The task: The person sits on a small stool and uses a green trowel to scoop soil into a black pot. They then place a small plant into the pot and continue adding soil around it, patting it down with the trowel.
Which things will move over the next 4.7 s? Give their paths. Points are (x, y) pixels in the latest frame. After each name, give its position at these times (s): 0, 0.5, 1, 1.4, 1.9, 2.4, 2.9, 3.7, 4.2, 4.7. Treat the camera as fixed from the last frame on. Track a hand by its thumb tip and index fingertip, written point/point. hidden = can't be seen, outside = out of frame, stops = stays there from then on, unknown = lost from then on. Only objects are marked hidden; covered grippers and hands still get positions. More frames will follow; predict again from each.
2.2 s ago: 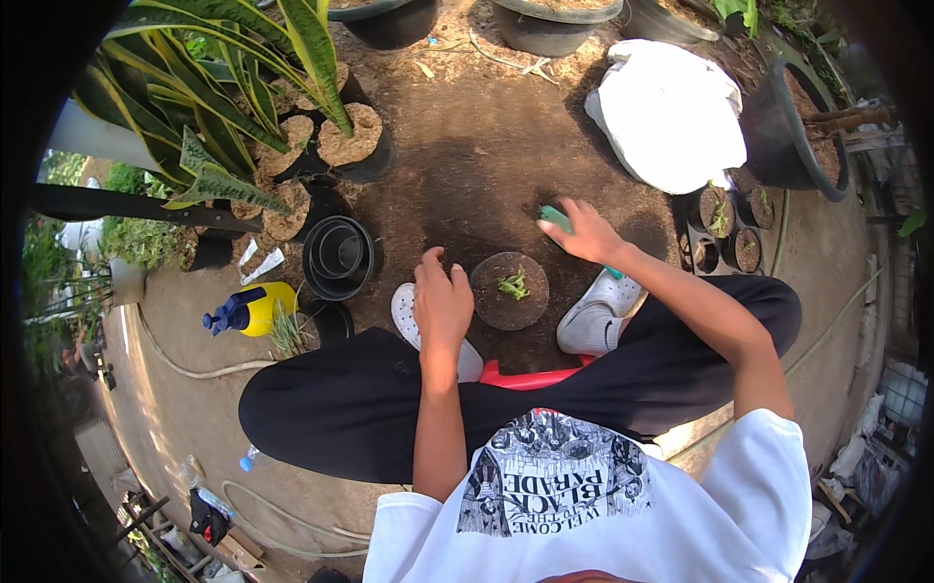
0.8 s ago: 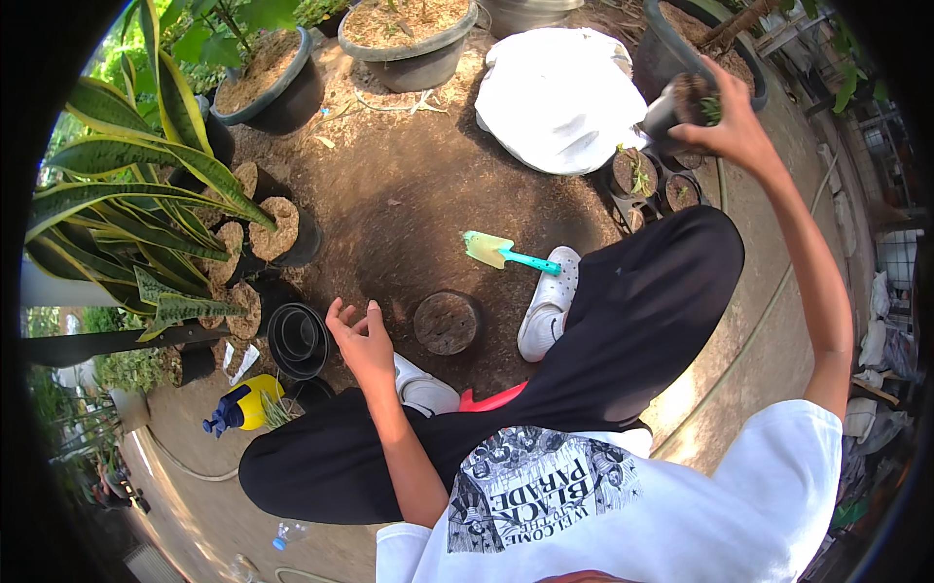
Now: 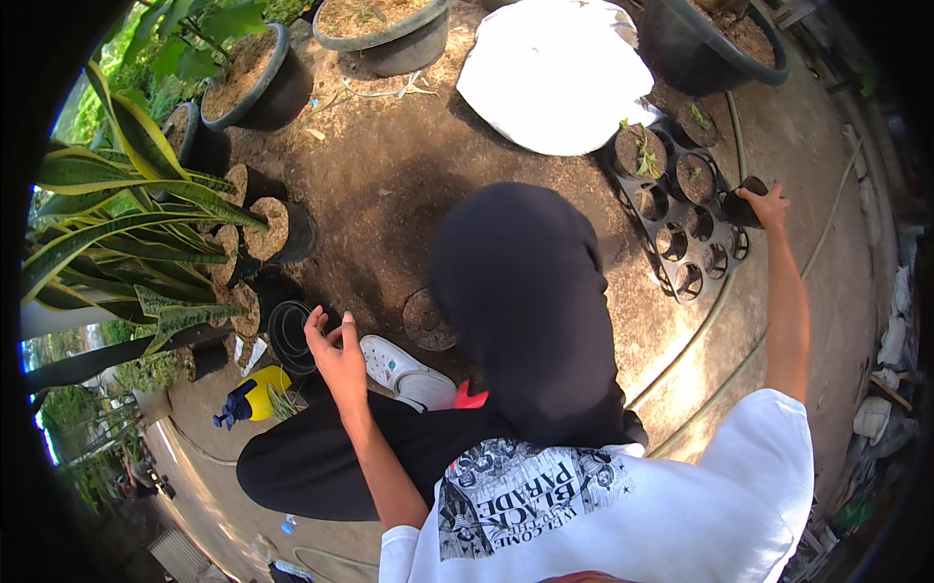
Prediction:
small black pot with green seedling: (746, 203) (733, 199) (732, 200) (732, 194) (720, 205) stops
black plastic plant pot: (293, 334) (293, 334) (293, 334) (293, 334) (293, 334) (293, 334) (300, 329) (288, 341) (271, 344) (159, 428)
left hand: (346, 317)/(318, 308) (357, 319)/(331, 307) (361, 326)/(334, 310) (380, 347)/(348, 315) (256, 455)/(224, 446) (309, 354)/(296, 345) (325, 333)/(320, 333) (298, 334)/(301, 342) (272, 338)/(276, 346) (171, 474)/(175, 473)
right hand: (739, 189)/(777, 178) (725, 185)/(764, 184) (720, 191)/(759, 189) (720, 186)/(754, 181) (635, 144)/(624, 101) (581, 180)/(526, 186) (596, 207)/(547, 206) (602, 220)/(561, 213) (605, 223)/(566, 214) (639, 125)/(610, 144)

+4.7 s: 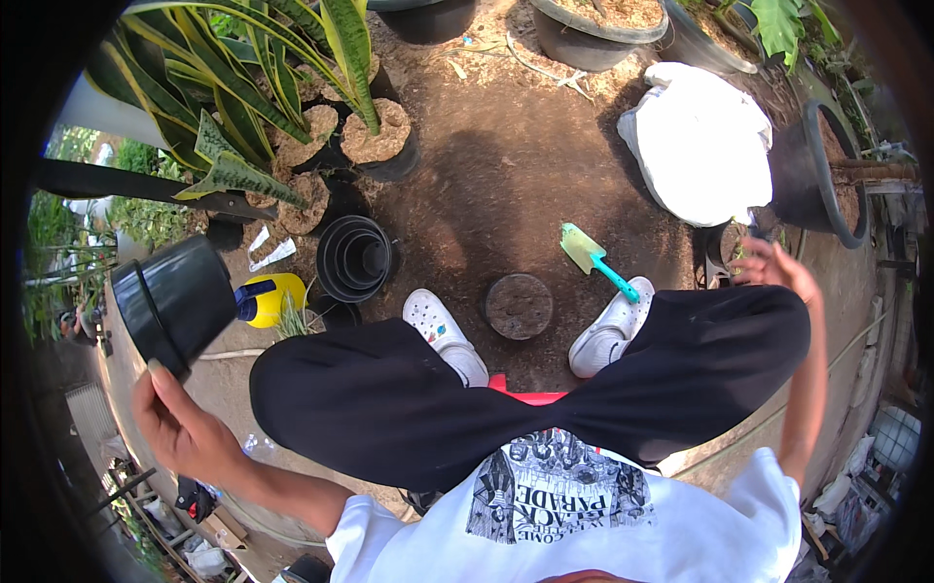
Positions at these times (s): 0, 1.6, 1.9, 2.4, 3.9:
green garden trowel: (594, 258) (594, 187) (593, 174) (583, 232) (563, 299)
black plastic plant pot: (174, 302) (528, 303) (525, 302) (530, 303) (526, 294)
left hand: (158, 369)/(160, 366) (548, 333)/(485, 279) (550, 335)/(482, 279) (558, 338)/(489, 277) (548, 340)/(486, 277)
right hand: (775, 242)/(740, 239) (613, 207)/(621, 201) (603, 196)/(610, 195) (579, 238)/(582, 243) (586, 308)/(602, 309)

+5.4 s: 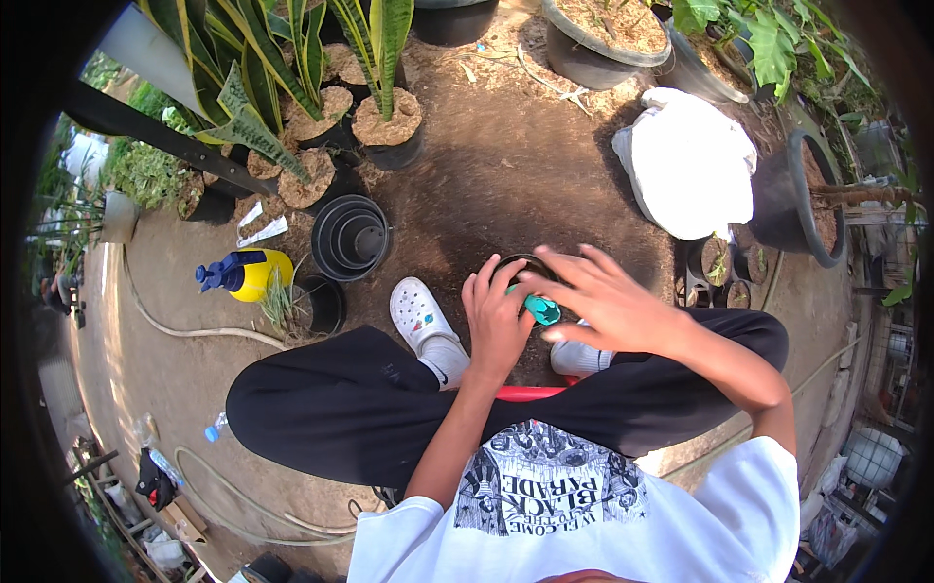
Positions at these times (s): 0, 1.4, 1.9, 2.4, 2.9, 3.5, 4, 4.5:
green garden trowel: (541, 308) (551, 281) (544, 305) (544, 301) (543, 301) (541, 308) (538, 300) (538, 311)
black plastic plant pot: (525, 281) (520, 292) (525, 291) (526, 292) stops
left hand: (531, 308)/(529, 282) (525, 338)/(472, 262) (523, 339)/(489, 265) (522, 341)/(491, 268) (520, 340)/(488, 266) (519, 342)/(487, 262) (520, 355)/(490, 271) (519, 347)/(489, 256)
right hand: (569, 333)/(546, 272) (545, 300)/(541, 286) (565, 332)/(546, 318) (566, 328)/(555, 312) (567, 335)/(552, 318) (563, 342)/(547, 326) stops

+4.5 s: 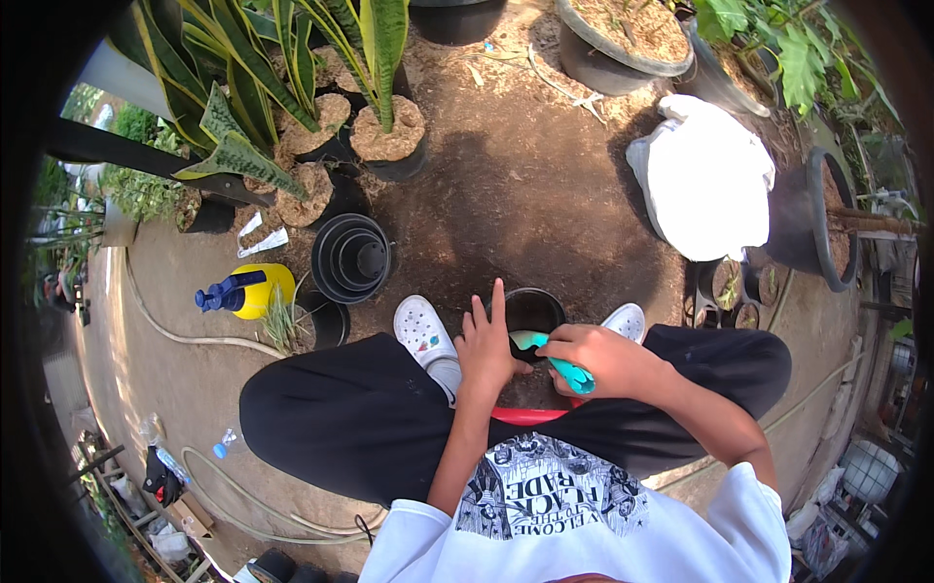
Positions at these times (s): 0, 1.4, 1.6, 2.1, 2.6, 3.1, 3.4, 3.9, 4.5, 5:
green garden trowel: (543, 344) (557, 328) (559, 318) (550, 329) (548, 330) (538, 352) (541, 333) (544, 343) (562, 344) (546, 349)
right hand: (560, 376)/(548, 354) (557, 336)/(552, 325) (564, 331)/(561, 322) (557, 338)/(551, 328) (555, 346)/(551, 331) (553, 383)/(541, 365) (554, 366)/(550, 352) (560, 375)/(552, 365) (584, 373)/(566, 367) (565, 376)/(551, 368)

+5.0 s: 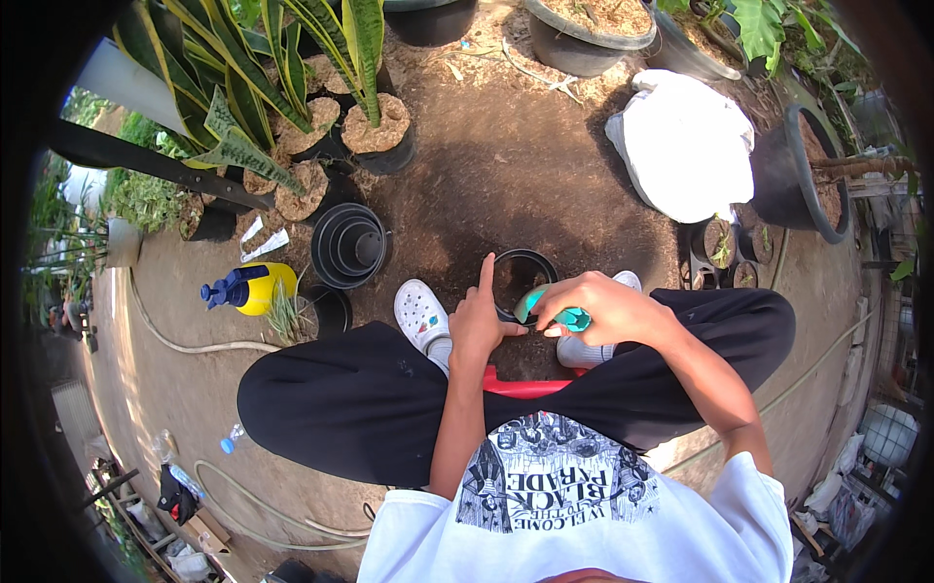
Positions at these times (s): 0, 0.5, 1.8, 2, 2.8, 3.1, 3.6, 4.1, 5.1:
green garden trowel: (539, 306) (533, 288) (543, 290) (545, 293) (552, 279) (552, 286) (546, 282) (534, 291) (535, 291)
right hand: (561, 332)/(546, 324) (548, 318)/(539, 302) (554, 301)/(555, 289) (549, 303)/(554, 292) (558, 274)/(564, 273) (554, 282)/(562, 278) (560, 310)/(554, 297) (569, 329)/(548, 323) (563, 324)/(547, 319)

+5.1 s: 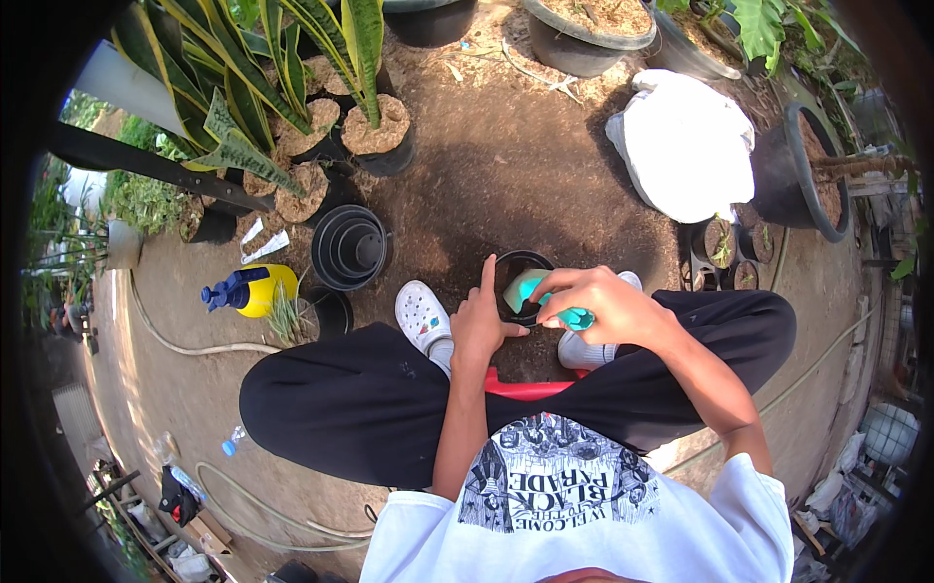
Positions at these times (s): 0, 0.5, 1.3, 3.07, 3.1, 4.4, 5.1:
right hand: (564, 326)/(548, 322) (555, 322)/(543, 307) (595, 314)/(574, 287) (589, 313)/(569, 283) (588, 312)/(570, 282) (589, 328)/(569, 310) (581, 314)/(578, 298)

